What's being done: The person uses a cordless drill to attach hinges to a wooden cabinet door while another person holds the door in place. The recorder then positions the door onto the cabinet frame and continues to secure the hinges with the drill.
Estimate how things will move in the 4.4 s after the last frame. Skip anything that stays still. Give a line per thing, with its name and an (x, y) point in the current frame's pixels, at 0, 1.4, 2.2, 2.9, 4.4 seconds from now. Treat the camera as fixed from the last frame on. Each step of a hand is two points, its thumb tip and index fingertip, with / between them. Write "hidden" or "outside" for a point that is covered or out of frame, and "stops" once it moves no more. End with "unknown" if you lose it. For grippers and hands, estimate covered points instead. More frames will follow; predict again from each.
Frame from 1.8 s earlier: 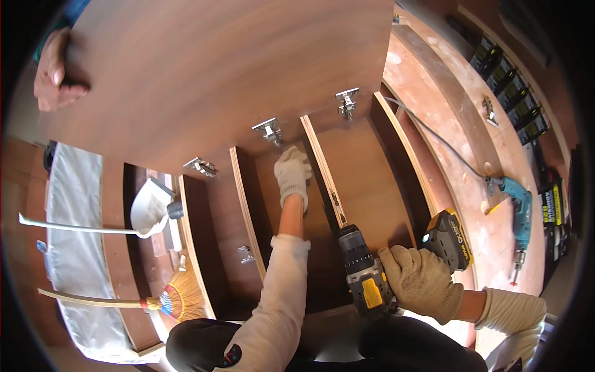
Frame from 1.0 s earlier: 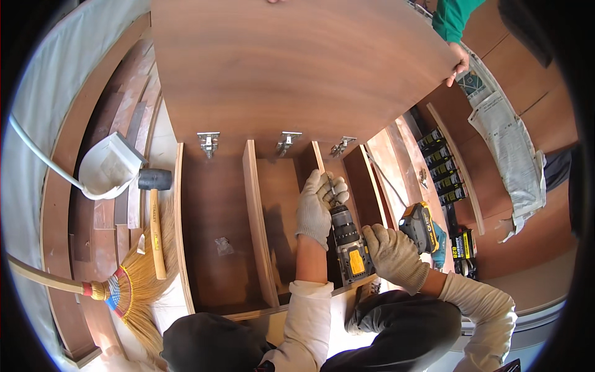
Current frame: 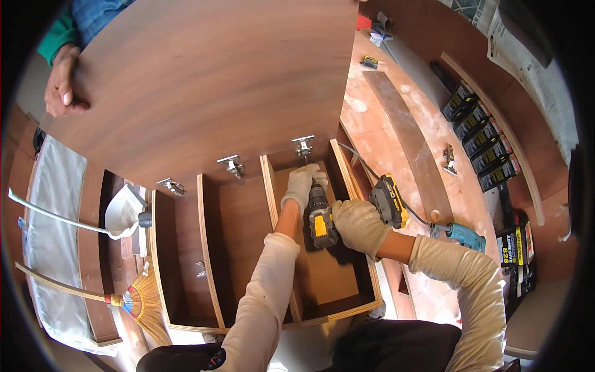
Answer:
yellow and black cordless drill: (320, 220) (331, 201) (328, 201) (327, 195) (322, 202)
left hand: (318, 165)/(320, 166) (334, 215)/(313, 203) (320, 204)/(315, 197) (318, 196)/(315, 191) (185, 217)/(179, 217)
right hand: (348, 225)/(345, 214) (350, 204)/(350, 193) (349, 204)/(348, 195) (345, 203)/(345, 191) (344, 206)/(345, 197)

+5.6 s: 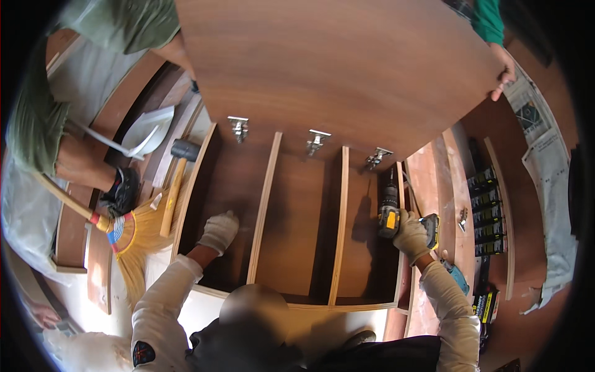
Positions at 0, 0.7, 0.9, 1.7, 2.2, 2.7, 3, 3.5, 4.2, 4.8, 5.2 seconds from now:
yellow and black cordless drill: (390, 214) (386, 215) (385, 215) (380, 217) (376, 224) (373, 227) (375, 227) (378, 227) (377, 224) (373, 215) (372, 212)
left hand: (235, 226)/(232, 222) (223, 208)/(217, 211) (230, 189)/(233, 190) (369, 159)/(366, 162) (358, 162)/(364, 164) (356, 165)/(360, 168) (362, 167)/(366, 171) (368, 175)/(367, 176) (376, 174)/(376, 176) (373, 170)/(375, 170) (370, 170)/(374, 168)
right hand: (399, 230)/(404, 213) (397, 230)/(401, 217) (399, 230)/(401, 218) (393, 230)/(395, 221) (390, 229)/(392, 222) (389, 229)/(390, 223) (392, 231)/(392, 220) (394, 230)/(392, 217) (392, 226)/(393, 218) (385, 210)/(392, 209) (388, 209)/(392, 208)

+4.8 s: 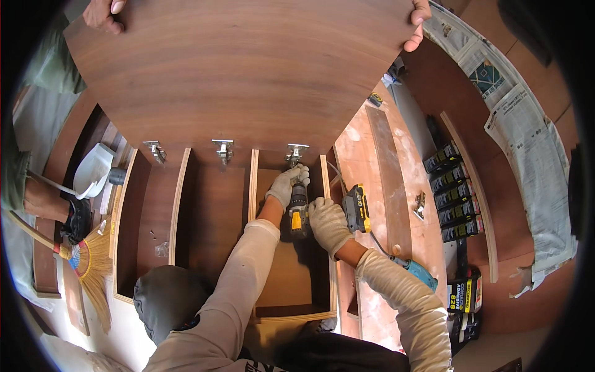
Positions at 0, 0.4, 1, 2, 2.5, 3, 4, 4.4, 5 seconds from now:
yellow and black cordless drill: (298, 216) (298, 213) (299, 216) (301, 257) stops
left hand: (299, 166)/(302, 166) (296, 166)/(300, 164) (295, 167)/(301, 167) (277, 180)/(275, 169) (292, 185)/(290, 172) (286, 188)/(279, 178) (266, 176)/(263, 179) (283, 182)/(278, 182) (290, 193)/(295, 195)
right hand: (312, 208)/(321, 206) (316, 207)/(321, 204) (323, 218)/(322, 210) (324, 263)/(326, 254) (318, 261)/(321, 258) (319, 261)/(321, 258) (317, 260)/(321, 256) (317, 262)/(320, 255) (322, 262)/(324, 251)

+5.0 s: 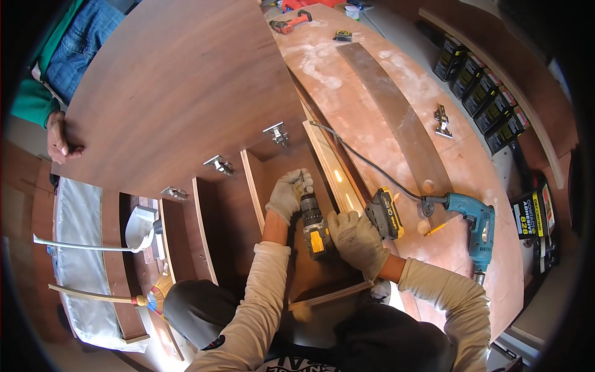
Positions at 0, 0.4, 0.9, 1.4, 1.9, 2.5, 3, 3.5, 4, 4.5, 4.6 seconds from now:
yellow and black cordless drill: (316, 234) (318, 235) (307, 195) (306, 189) (305, 190) (306, 190) (308, 190) (310, 187) stops
left hand: (298, 171)/(304, 171) (300, 171)/(304, 173) (293, 145)/(299, 144) (291, 145)/(295, 138) (290, 144)/(294, 137) (290, 144)/(295, 138) (290, 144)/(295, 138) (292, 189)/(308, 182) (309, 200)/(320, 198) (304, 197)/(315, 194) (304, 196)/(318, 195)
right hand: (344, 231)/(341, 219) (346, 234)/(341, 221) (328, 187)/(329, 179) (317, 176)/(325, 171) (319, 177)/(326, 172) (319, 177)/(325, 173) (329, 180)/(328, 174) (329, 178)/(328, 172) (320, 174)/(331, 155) (318, 177)/(326, 155) (318, 177)/(325, 158)

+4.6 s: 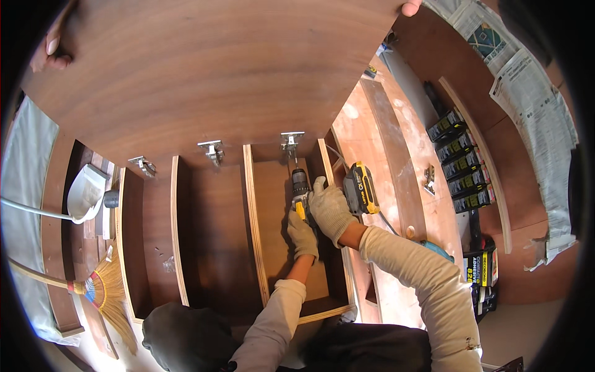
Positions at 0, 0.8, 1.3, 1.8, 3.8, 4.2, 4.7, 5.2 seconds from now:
yellow and black cordless drill: (301, 200) (308, 197) (307, 198) (316, 191) (314, 194) (309, 196) (315, 254) (392, 247)
left hand: (291, 210)/(299, 211) (162, 161)/(157, 153) (159, 240)/(157, 238) (136, 222)/(135, 223) (164, 240)/(162, 241) (167, 241)/(167, 241) (218, 197)/(224, 187) (236, 210)/(243, 192)
right hand: (311, 195)/(323, 178) (332, 196)/(328, 188) (331, 197)/(327, 188) (329, 202)/(322, 184) (338, 204)/(329, 184) (334, 202)/(327, 186) (336, 263)/(326, 236) (378, 293)/(366, 250)

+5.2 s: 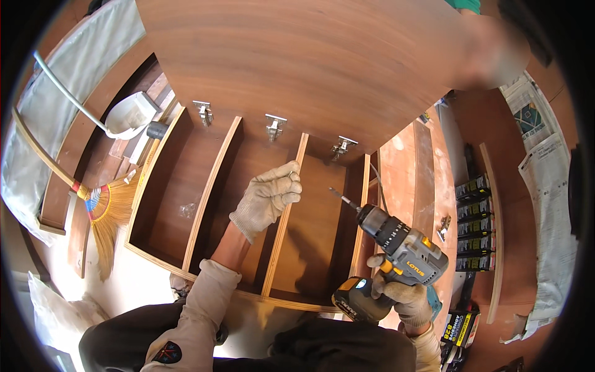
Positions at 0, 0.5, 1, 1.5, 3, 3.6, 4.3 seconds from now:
yellow and black cordless drill: (407, 252) (383, 265) (349, 275) (341, 273) (317, 197) (320, 201) (323, 203)
left hand: (286, 176)/(297, 165) (305, 179)/(320, 180) (313, 179)/(323, 183) (309, 178)/(317, 182) (335, 159)/(336, 158) stops
right hand: (383, 289)/(384, 249) (364, 292)/(363, 273) (352, 292)/(363, 246) (354, 275)/(354, 239) (336, 211)/(338, 186) (340, 208)/(340, 188) (344, 211)/(343, 189)

